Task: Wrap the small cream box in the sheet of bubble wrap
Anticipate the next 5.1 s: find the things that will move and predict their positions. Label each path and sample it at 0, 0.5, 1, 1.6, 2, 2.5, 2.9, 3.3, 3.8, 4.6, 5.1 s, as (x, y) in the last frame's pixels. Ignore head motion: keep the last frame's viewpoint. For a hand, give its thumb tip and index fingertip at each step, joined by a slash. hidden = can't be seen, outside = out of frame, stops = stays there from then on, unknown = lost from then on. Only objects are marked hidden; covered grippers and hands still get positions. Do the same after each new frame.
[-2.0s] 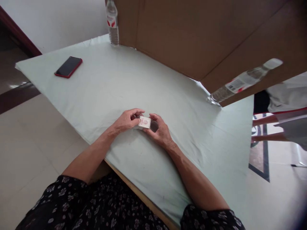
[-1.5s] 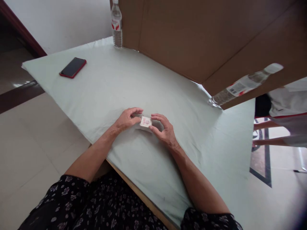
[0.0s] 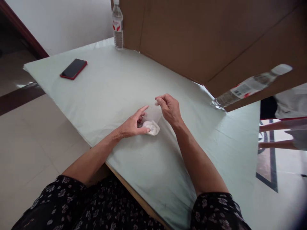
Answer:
small cream box with red logo: (151, 129) (146, 133) (150, 125) (150, 125) (150, 125) (150, 125) (150, 125) (150, 125) (182, 122) (195, 130) (195, 130)
sheet of bubble wrap: (152, 122) (150, 122) (151, 123) (153, 118) (155, 117) (151, 116) (150, 116) (150, 126) (148, 126) stops
left hand: (149, 130)/(148, 106) (146, 121)/(148, 114) (142, 116)/(146, 113) (146, 124)/(140, 122) (134, 115)/(132, 118) (133, 113)/(134, 106) (141, 118)/(143, 112) (142, 127)/(143, 118) (144, 140)/(146, 115) (140, 135)/(141, 113) (133, 135)/(138, 121)
right hand: (158, 98)/(156, 101) (163, 96)/(163, 100) (160, 112)/(158, 116) (161, 110)/(160, 114) (168, 107)/(168, 112) (163, 113)/(163, 109) (160, 127)/(155, 122) (157, 135)/(154, 132) (178, 126)/(181, 115) (147, 144)/(150, 123) (152, 135)/(153, 122)

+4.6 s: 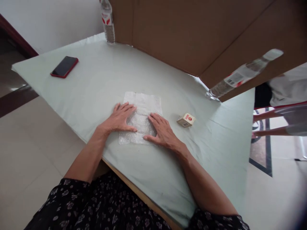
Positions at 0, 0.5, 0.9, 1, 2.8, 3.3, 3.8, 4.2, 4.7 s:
small cream box with red logo: (186, 120) (186, 120) (186, 120) (186, 120) (143, 119) (144, 118) (143, 118) (144, 118) (148, 118)
sheet of bubble wrap: (141, 118) (142, 119) (142, 119) (142, 119) (142, 119) (142, 119) (142, 119) (142, 119) (146, 112)
left hand: (137, 130)/(137, 108) (129, 131)/(134, 116) (129, 129)/(135, 118) (133, 133)/(137, 125) (113, 180)/(114, 185) unknown
right hand: (143, 138)/(146, 117) (148, 129)/(149, 117) (153, 125)/(151, 119) (167, 119)/(166, 112) (143, 125)/(141, 112) (143, 126)/(142, 112) (143, 125)/(142, 113) (143, 124)/(141, 114) (150, 121)/(145, 114)

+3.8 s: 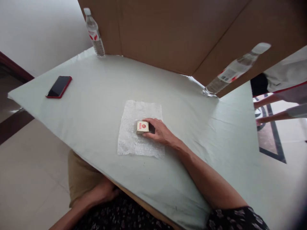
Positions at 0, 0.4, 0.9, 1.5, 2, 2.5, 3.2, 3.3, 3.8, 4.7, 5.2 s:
small cream box with red logo: (142, 128) (143, 128) (148, 130) (147, 131) (147, 132) (146, 134) hidden hidden hidden hidden (150, 135)
sheet of bubble wrap: (141, 128) (141, 128) (145, 121) (143, 120) (143, 121) (143, 121) (141, 121) (141, 121) (141, 119) (150, 119) (151, 123)
left hand: (114, 171)/(112, 171) (132, 152)/(140, 146) (138, 133)/(139, 136) (144, 128)/(141, 132) (143, 129)/(140, 130) (143, 128)/(140, 128) (124, 130)/(121, 124) (124, 133)/(118, 126) (136, 132)/(131, 132) (139, 130)/(143, 128) (144, 131)/(146, 130)
right hand: (143, 133)/(140, 121) (143, 132)/(140, 122) (149, 131)/(144, 123) (150, 126)/(152, 128) (150, 127)/(152, 128) (151, 129)/(148, 130) (144, 133)/(140, 131) (144, 132)/(140, 131) (143, 133)/(141, 132) (152, 135)/(140, 121) (166, 126)/(162, 120)

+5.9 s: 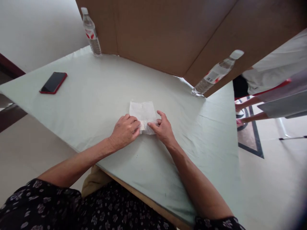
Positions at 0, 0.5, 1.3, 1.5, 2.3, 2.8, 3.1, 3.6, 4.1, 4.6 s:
small cream box with red logo: (143, 127) hidden hidden hidden hidden hidden hidden (137, 132) (138, 127) (135, 129)
sheet of bubble wrap: (144, 116) (137, 114) (138, 117) (138, 116) (138, 115) (138, 123) (141, 130) (137, 130) (138, 124) (135, 124)
left hand: (137, 126)/(138, 126) (138, 126)/(141, 124) (138, 125)/(137, 122) (138, 125)/(140, 118) (139, 124)/(143, 121) (138, 123)/(133, 118) (137, 126)/(139, 123) (133, 130)/(140, 123) (137, 119)/(132, 124) (135, 123)/(132, 109)
right hand: (148, 123)/(156, 111) (139, 122)/(143, 111) (150, 114)/(147, 108) (144, 116)/(139, 110) (134, 106)/(138, 106) (139, 119)/(140, 121) (145, 128)/(137, 127) (143, 132)/(136, 129) (137, 128)/(137, 114) (136, 123)/(138, 112)

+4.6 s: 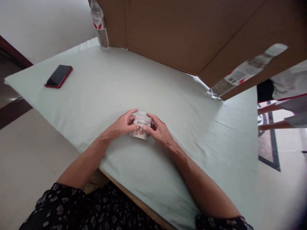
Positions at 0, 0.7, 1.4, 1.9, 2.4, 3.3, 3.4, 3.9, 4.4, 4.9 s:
small cream box with red logo: (140, 132) (140, 132) (140, 129) (140, 130) (141, 125) stops
left hand: (140, 126)/(138, 110) (140, 126)/(140, 111) (141, 122)/(143, 117) (140, 122)/(142, 121) (137, 119)/(139, 113) (136, 126)/(140, 115) stops
right hand: (142, 126)/(145, 114) (145, 121)/(144, 112) (145, 122)/(142, 118) (149, 131)/(155, 112) (141, 132)/(147, 112) (142, 133)/(144, 116) stops

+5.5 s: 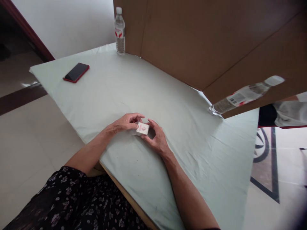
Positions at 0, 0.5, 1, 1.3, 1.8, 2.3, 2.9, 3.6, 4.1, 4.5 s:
small cream box with red logo: (142, 129) (144, 129) (138, 128) (137, 127) (139, 127) (136, 133) (144, 131) stops
sheet of bubble wrap: (142, 129) (142, 130) (141, 127) (141, 128) (145, 125) (145, 125) (147, 126) (149, 118) (148, 119) (145, 128)
left hand: (138, 127)/(145, 118) (138, 127)/(145, 118) (140, 134)/(144, 118) (139, 133)/(146, 116) (142, 131)/(145, 110) (140, 120)/(141, 118) (143, 120)/(147, 116) (130, 113)/(131, 112) (141, 123)/(143, 111) (135, 130)/(134, 128)
right hand: (141, 135)/(147, 119) (147, 133)/(149, 120) (145, 129)/(144, 128) (146, 124)/(145, 128) (156, 109)/(154, 111) (164, 100)/(163, 101) (158, 122)/(156, 126) (165, 120)/(166, 119) (154, 125)/(158, 118) (151, 156)/(147, 151)

